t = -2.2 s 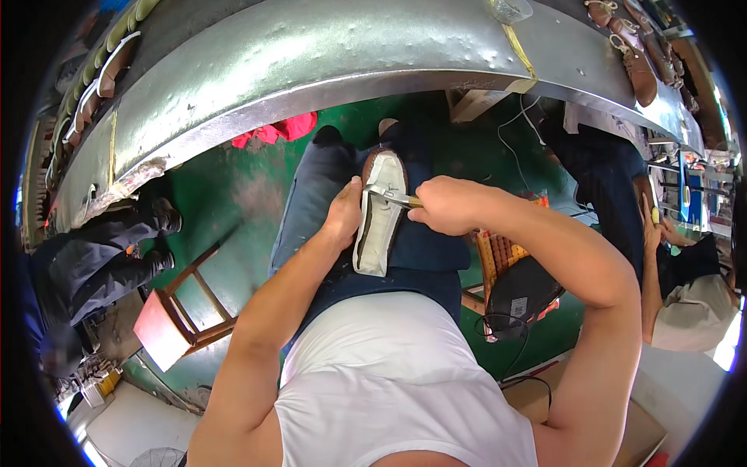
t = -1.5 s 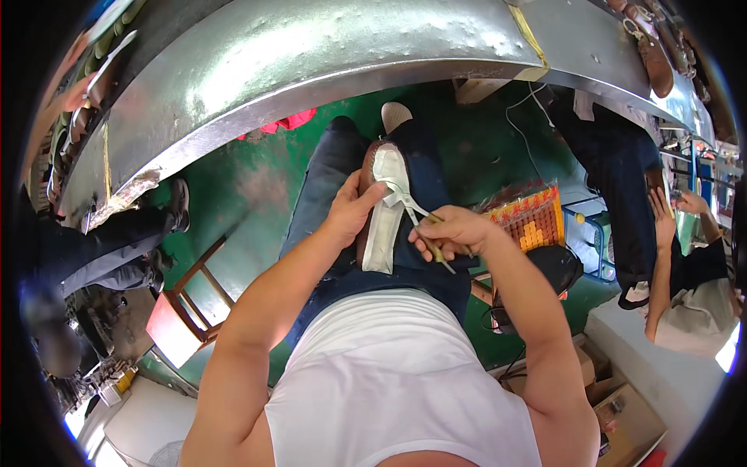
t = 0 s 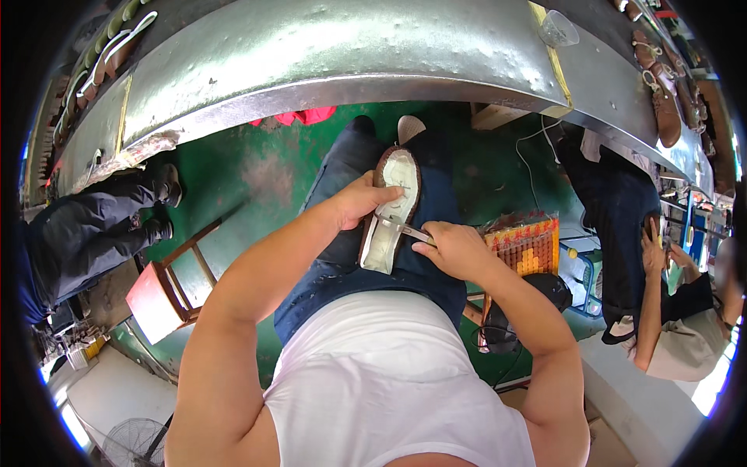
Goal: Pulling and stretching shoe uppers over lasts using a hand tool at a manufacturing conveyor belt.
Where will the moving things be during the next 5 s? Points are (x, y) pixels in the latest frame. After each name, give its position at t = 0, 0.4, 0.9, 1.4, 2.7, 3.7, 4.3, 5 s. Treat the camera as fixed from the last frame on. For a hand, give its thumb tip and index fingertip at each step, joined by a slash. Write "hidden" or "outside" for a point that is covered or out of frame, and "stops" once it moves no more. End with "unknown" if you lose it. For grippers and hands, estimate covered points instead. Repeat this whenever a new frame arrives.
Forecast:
metal lasting pliers: (409, 231) (420, 241) (421, 259) (417, 231) (607, 98) (601, 89) (590, 74) (495, 139)
brown leather shoe on last: (389, 210) (394, 212) (401, 208) (400, 208) outside stops
brown leather shoe on last: hidden hidden hidden hidden outside outside outside (273, 25)
brown leather shoe on last: hidden hidden hidden hidden outside outside outside (219, 3)
left hand: (403, 190)/(399, 178) (404, 198)/(393, 179) (403, 220)/(375, 176) (398, 248)/(370, 198) outside outside outside (332, 3)/outside
right hand: (416, 246)/(432, 238) (425, 254)/(444, 252) (429, 272)/(446, 274) (424, 245)/(440, 245) (603, 105)/(617, 106) (598, 97)/(612, 99) (589, 84)/(606, 88) (482, 178)/(476, 172)

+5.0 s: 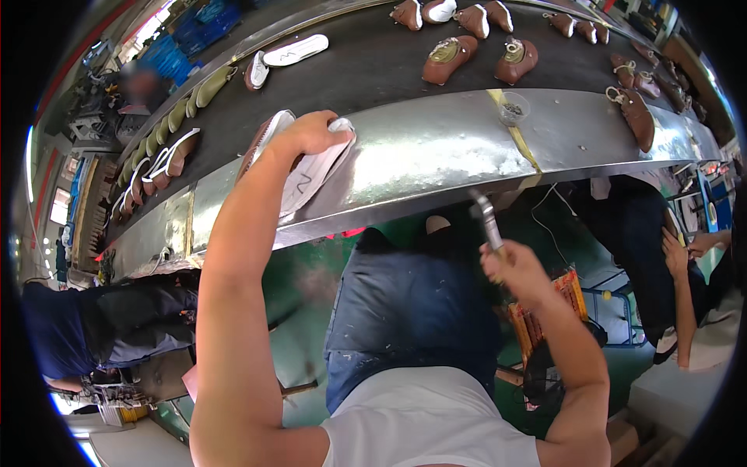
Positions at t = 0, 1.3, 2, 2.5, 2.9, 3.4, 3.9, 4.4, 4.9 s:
metal lasting pliers: (490, 224) (437, 285) (436, 261) (448, 271) (455, 317) (441, 313) (440, 315) (461, 282) (443, 307)
brown leather shoe on last: (313, 170) (402, 302) (410, 298) (416, 300) (423, 300) (423, 301) (419, 292) (422, 294) (424, 300)
brown leather shoe on last: (265, 141) (265, 163) stops
left hand: (349, 140)/(332, 118) (404, 271)/(403, 249) (417, 270)/(417, 249) (400, 309)/(401, 272) (423, 333)/(403, 290) (392, 299)/(410, 293) (400, 294)/(402, 285) (421, 307)/(426, 281) (424, 329)/(402, 296)
right hand: (486, 258)/(482, 255) (441, 310)/(439, 310) (441, 286)/(449, 284) (442, 302)/(451, 290) (469, 330)/(473, 318) (469, 320)/(467, 313) (459, 326)/(461, 316) (469, 300)/(484, 300) (449, 320)/(463, 319)

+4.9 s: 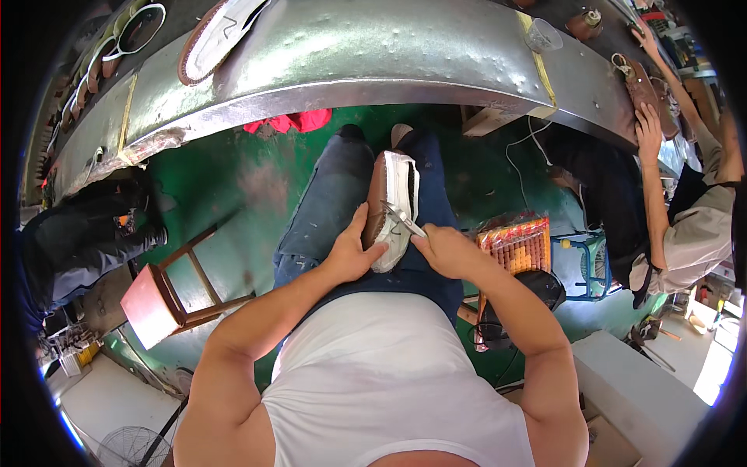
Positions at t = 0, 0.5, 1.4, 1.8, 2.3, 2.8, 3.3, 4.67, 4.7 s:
metal lasting pliers: (409, 223) (458, 216) (429, 223) (428, 220) (420, 228) (418, 214) (427, 225) (411, 224) (412, 225)
brown leather shoe on last: (392, 211) (382, 192) (394, 216) (395, 213) (395, 215) stops
left hand: (384, 245)/(362, 203) (398, 175)/(385, 142) (378, 209)/(376, 200) (384, 200)/(383, 188) (379, 193)/(378, 191) (398, 229)/(388, 192) (388, 204)/(386, 197) (391, 193)/(396, 183) (392, 194)/(396, 184)
right hand: (415, 238)/(429, 240) (449, 235)/(447, 234) (434, 255)/(437, 255) (440, 249)/(445, 246) (430, 260)/(432, 260) (432, 244)/(443, 241) (434, 254)/(435, 257) (407, 240)/(411, 254) (407, 240)/(410, 255)

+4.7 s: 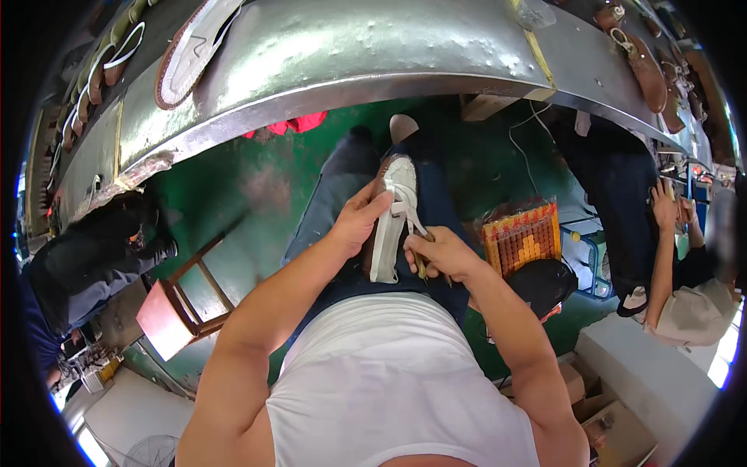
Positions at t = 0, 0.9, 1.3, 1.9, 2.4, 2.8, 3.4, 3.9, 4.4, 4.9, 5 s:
metal lasting pliers: (413, 222) (419, 244) (403, 235) (408, 273) (438, 258) (432, 215) (431, 211) (438, 210) (419, 223) (414, 220) (416, 216)
brown leather shoe on last: (391, 218) (389, 219) (388, 219) (394, 217) (393, 216) (383, 219) outside outside stops
brown leather shoe on last: (196, 49) (196, 49) (196, 49) (196, 49) (196, 49) (196, 49) (196, 49) (190, 71) (369, 221) (380, 225) (379, 223)
left hand: (389, 192)/(395, 180) (399, 196)/(400, 190) (398, 193)/(401, 188) (396, 212)/(388, 186) (393, 238)/(367, 196) (380, 244)/(370, 189) outside (188, 5)/(201, 2) (354, 187)/(356, 151) (365, 198)/(368, 157) (367, 193)/(370, 158)
right hand: (409, 238)/(413, 253) (435, 267)/(440, 259) (419, 252)/(421, 239) (428, 280)/(437, 278) (447, 279)/(455, 284) (431, 239)/(439, 245) (434, 223)/(429, 235) (432, 222)/(433, 232) (429, 263)/(420, 247) (426, 247)/(412, 247) (421, 251)/(416, 248)

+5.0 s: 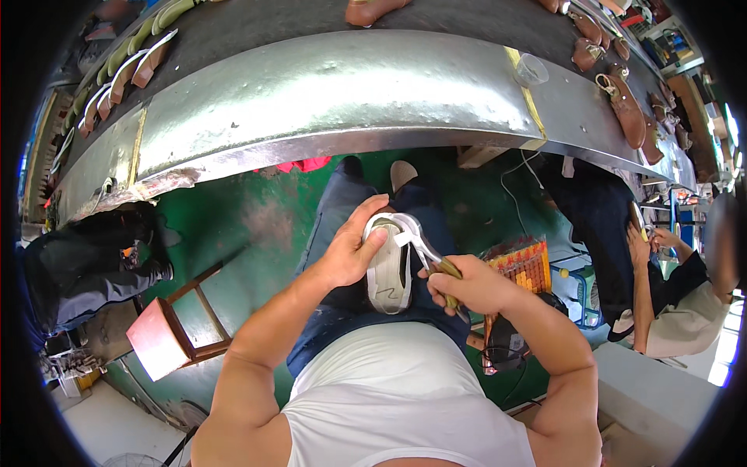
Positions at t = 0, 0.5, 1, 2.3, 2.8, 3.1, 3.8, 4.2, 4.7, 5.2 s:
metal lasting pliers: (426, 252) (417, 242) (438, 215) (406, 264) (423, 240) (437, 212) (456, 241) (435, 245) (431, 257) (412, 242)
brown leather shoe on last: (390, 259) (387, 255) (392, 251) (400, 242) (403, 244) (399, 245) (384, 221) (392, 243) (400, 249) (392, 246)
left hand: (384, 230)/(386, 199) (382, 217)/(386, 196) (375, 257)/(375, 231) (363, 228)/(380, 229) (388, 247)/(386, 217) (396, 256)/(398, 222) (373, 229)/(362, 195) (409, 179)/(405, 187) (394, 242)/(387, 233) (378, 217)/(397, 216)
right hand: (430, 283)/(424, 281) (434, 265)/(440, 253) (409, 253)/(430, 243) (425, 282)/(427, 271) (438, 258)/(445, 250) (442, 248)/(447, 253) (457, 258)/(449, 263) (434, 265)/(429, 269) (441, 281)/(447, 285) (419, 260)/(432, 265)

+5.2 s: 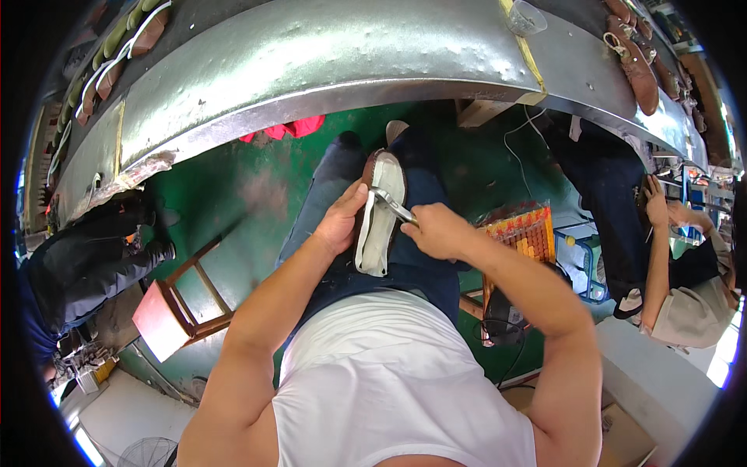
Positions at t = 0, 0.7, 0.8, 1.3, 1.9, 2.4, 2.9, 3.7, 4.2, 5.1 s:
metal lasting pliers: (397, 208) (443, 183) (420, 169) (433, 215) (399, 233) (406, 268) (432, 248) (454, 201) (469, 87) (460, 97)
brown leather shoe on last: (379, 212) (389, 218) (390, 221) (385, 215) (386, 213) (390, 218) (389, 214) (362, 128) outside outside
left hand: (360, 182)/(382, 180) (400, 194)/(393, 183) (405, 196)/(394, 183) (401, 196)/(392, 186) (399, 193)/(394, 183) (393, 224)/(374, 187) (387, 246)/(358, 199) (320, 139)/(376, 145) outside outside
right hand: (405, 227)/(420, 231) (444, 200)/(446, 212) (424, 193)/(432, 204) (440, 242)/(449, 244) (423, 246)/(424, 235) (432, 270)/(439, 269) (436, 266)/(448, 276) (450, 215)/(449, 227) (470, 109)/(492, 96) (478, 105)/(488, 78)

